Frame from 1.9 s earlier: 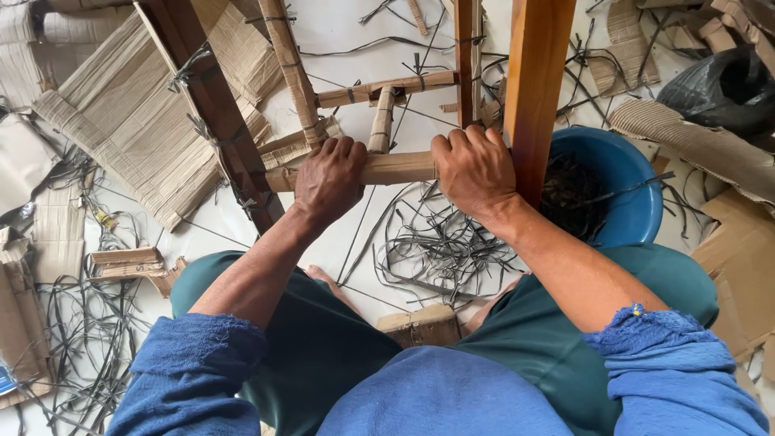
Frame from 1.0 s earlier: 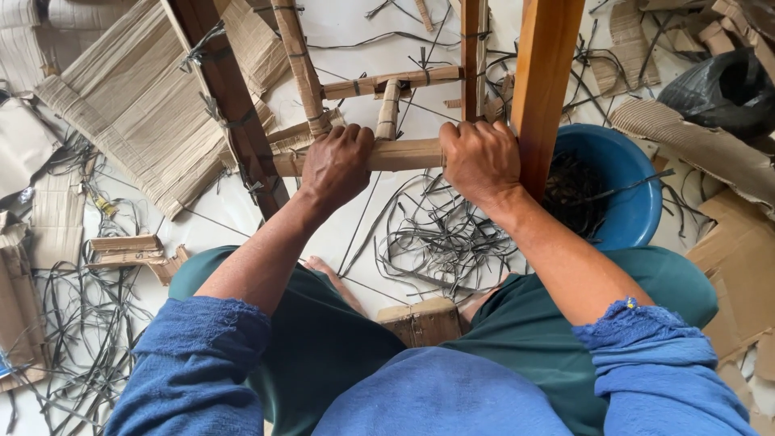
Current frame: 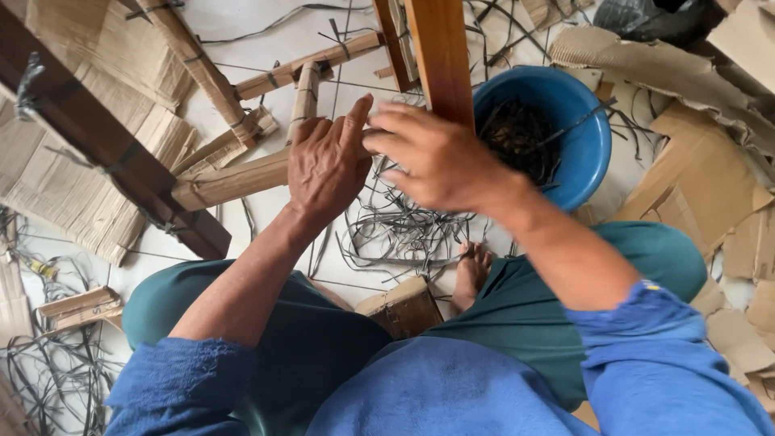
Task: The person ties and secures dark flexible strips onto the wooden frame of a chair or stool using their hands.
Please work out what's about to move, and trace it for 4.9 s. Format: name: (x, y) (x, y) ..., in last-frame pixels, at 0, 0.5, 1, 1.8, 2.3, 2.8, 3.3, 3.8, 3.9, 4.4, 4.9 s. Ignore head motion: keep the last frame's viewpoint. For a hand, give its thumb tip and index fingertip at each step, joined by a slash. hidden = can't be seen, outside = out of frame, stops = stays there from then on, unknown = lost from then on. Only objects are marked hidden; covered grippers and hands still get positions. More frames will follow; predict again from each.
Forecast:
dark flexible strip: (574, 126) (574, 126) (581, 141) (599, 80) (613, 57) (614, 48) (386, 105) (375, 104) (371, 97) (374, 102) (380, 108)
left hand: (362, 149)/(367, 98) (370, 137)/(372, 136) (372, 151)/(374, 148) (408, 152)/(384, 129) (412, 138)/(379, 140) (393, 132)/(407, 136) (411, 117)/(415, 133) (410, 121)/(417, 128) (408, 118)/(416, 125) stops
right hand: (382, 166)/(369, 143) (572, 124)/(556, 110) (578, 132)/(579, 138) (593, 94)/(580, 98) (603, 70)/(596, 63) (588, 85)/(586, 77) (429, 164)/(418, 153) (415, 131)/(411, 139) (410, 133)/(403, 142) (402, 135)/(397, 145) (408, 127)/(397, 137)

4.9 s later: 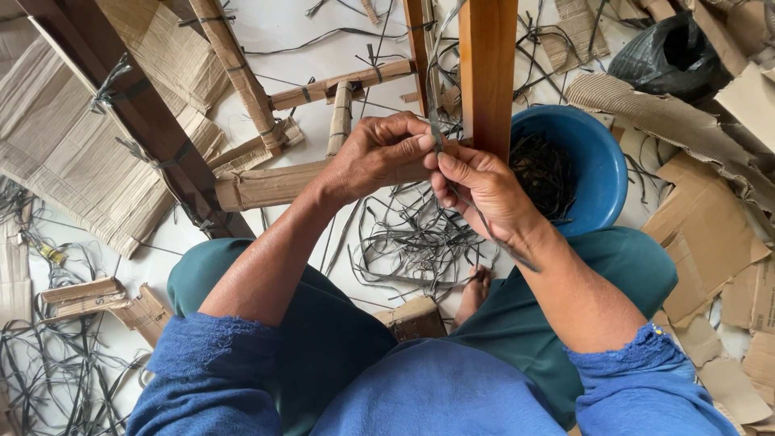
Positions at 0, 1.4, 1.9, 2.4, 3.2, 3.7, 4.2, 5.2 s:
dark flexible strip: (437, 139) (595, 155) (604, 165) (525, 120) stops
dark flexible strip: hidden hidden hidden hidden (557, 150) (593, 136) (650, 94) (430, 167)
left hand: (448, 149)/(454, 150) (422, 145)/(434, 138) (418, 143)/(429, 137) (416, 142)/(428, 138) (417, 154)/(431, 141) (411, 152)/(427, 140) (433, 157)/(434, 133) (432, 125)/(417, 139)
right hand: (441, 154)/(429, 162) (596, 150)/(595, 151) (602, 154)/(601, 153) (542, 212)/(534, 205) (579, 174)/(563, 151) (602, 144)/(591, 149) (621, 120)/(621, 77) (431, 190)/(416, 193)

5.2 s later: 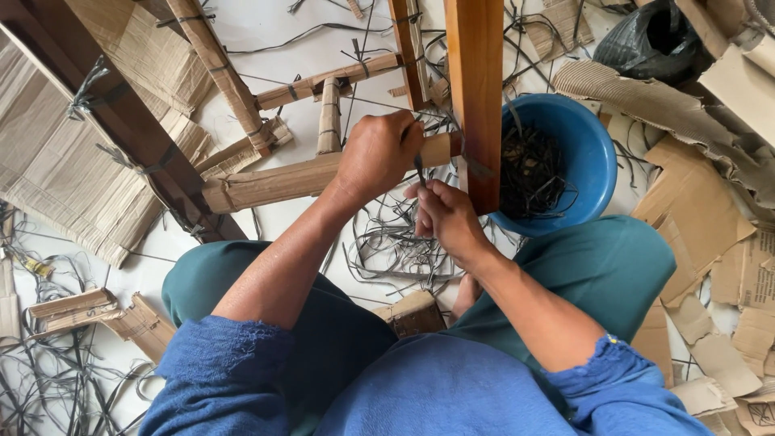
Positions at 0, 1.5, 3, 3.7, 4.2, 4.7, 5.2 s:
dark flexible strip: (420, 170) (412, 148) (419, 112) (430, 142) (423, 118) (418, 128) (427, 134)
left hand: (420, 127)/(406, 141) (413, 118)/(420, 129) (423, 129)/(426, 114) (430, 136)/(432, 129) (430, 121)/(424, 116) (419, 112)/(416, 118) (420, 142)/(424, 130)
right hand: (423, 193)/(407, 196) (408, 104)/(388, 94) (414, 139)/(424, 139) (417, 134)/(426, 133) (418, 123)/(425, 125) (416, 135)/(420, 127) (433, 114)/(429, 130)

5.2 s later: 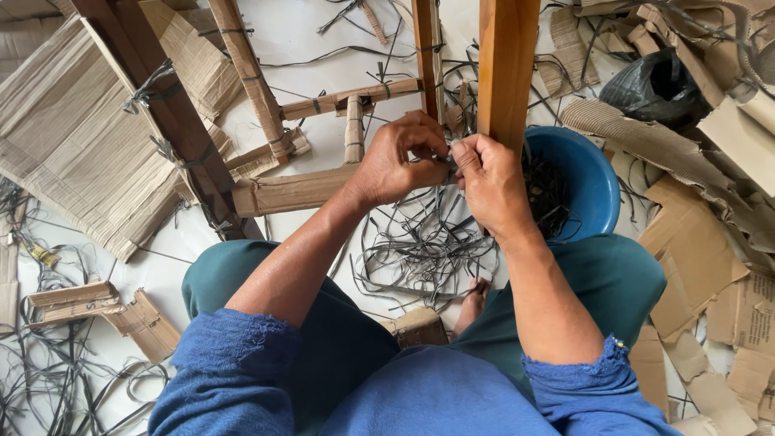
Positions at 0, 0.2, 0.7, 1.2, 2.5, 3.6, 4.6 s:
dark flexible strip: (449, 159) (447, 151) (439, 166) (438, 171) (446, 177) (452, 163) (447, 177)
left hand: (444, 166)/(448, 154) (447, 160)/(447, 161) (435, 118)/(421, 134) (435, 120)/(420, 134) (450, 151)/(456, 155) (469, 152)/(447, 180) (444, 173)/(447, 172)
right hand: (456, 140)/(451, 155) (452, 140)/(449, 153) (453, 180)/(455, 202) (449, 202)/(443, 222) (456, 203)/(449, 216) (458, 171)/(464, 150) (458, 203)/(441, 203)

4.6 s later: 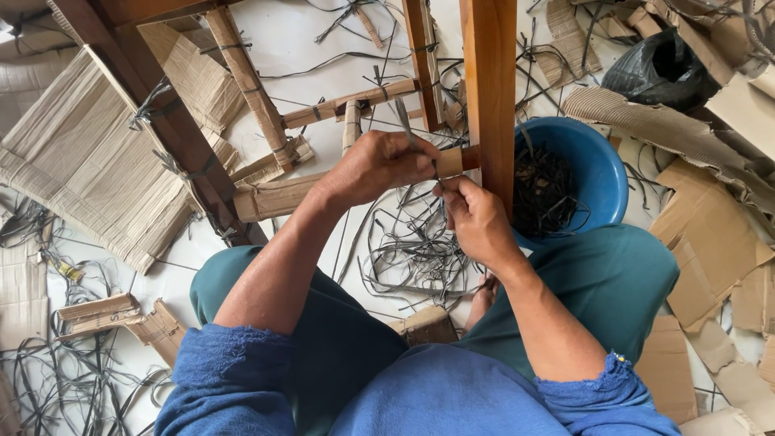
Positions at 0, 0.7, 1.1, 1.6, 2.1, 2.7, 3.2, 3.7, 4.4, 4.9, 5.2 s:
dark flexible strip: (436, 170) (433, 170) (437, 166) (445, 157) (440, 167) (434, 163) (451, 153) (442, 160) (433, 162) stops
left hand: (430, 165)/(434, 165) (434, 133)/(434, 154) (442, 156)/(444, 154) (444, 169)/(441, 169) (438, 159)/(433, 167) (432, 167)/(443, 158) (438, 160)/(440, 159) (435, 159)/(432, 164) (424, 186)/(419, 192) (433, 202)/(425, 193) (364, 205)/(353, 157)
right hand: (449, 195)/(433, 196) (449, 187)/(442, 201) (463, 177)/(455, 193) (453, 152)/(449, 154) (446, 175)/(446, 174) (440, 181)/(435, 175) (467, 163)/(457, 157) (443, 159)/(430, 154) (446, 142)/(446, 146) (451, 142)/(434, 126) (500, 136)/(520, 106)

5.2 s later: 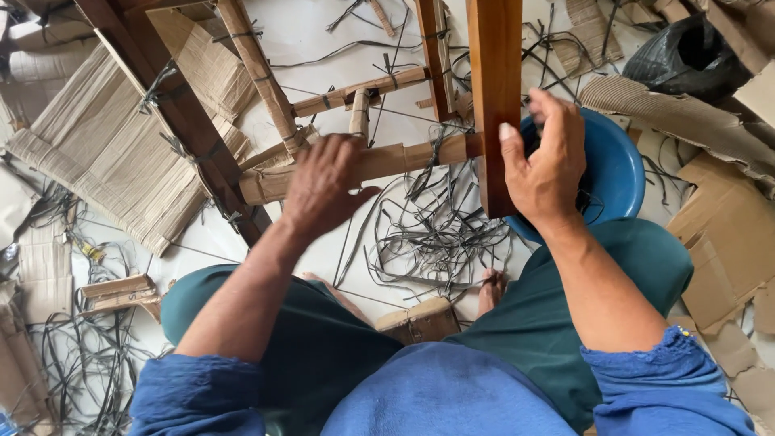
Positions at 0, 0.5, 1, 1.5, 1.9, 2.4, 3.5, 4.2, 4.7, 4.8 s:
wooden chair frame with cardboard-wrapped rungs: (360, 117) (358, 118) (387, 116) stops
blue plastic basin of strips: (584, 176) (584, 176) (584, 176) (584, 176) (584, 176) (497, 194) (443, 213) stops
dark flexible strip: (436, 150) (439, 141) (480, 133) (483, 133) (487, 129) (484, 125) (494, 119) stops
left hand: (371, 194)/(360, 145) (326, 184)/(316, 166) (360, 172)/(352, 163) (361, 184)/(348, 173) (362, 180)/(349, 168) (362, 181)/(349, 171) (369, 172)/(357, 165) stops
right hand: (510, 124)/(532, 92) (463, 135)/(507, 100) (517, 123)/(556, 82) (518, 126)/(556, 89) (637, 116)/(589, 110) (441, 252)/(448, 239) (460, 191)/(463, 179) (413, 208)/(412, 210) (418, 198)/(419, 197) (418, 196)/(422, 197)

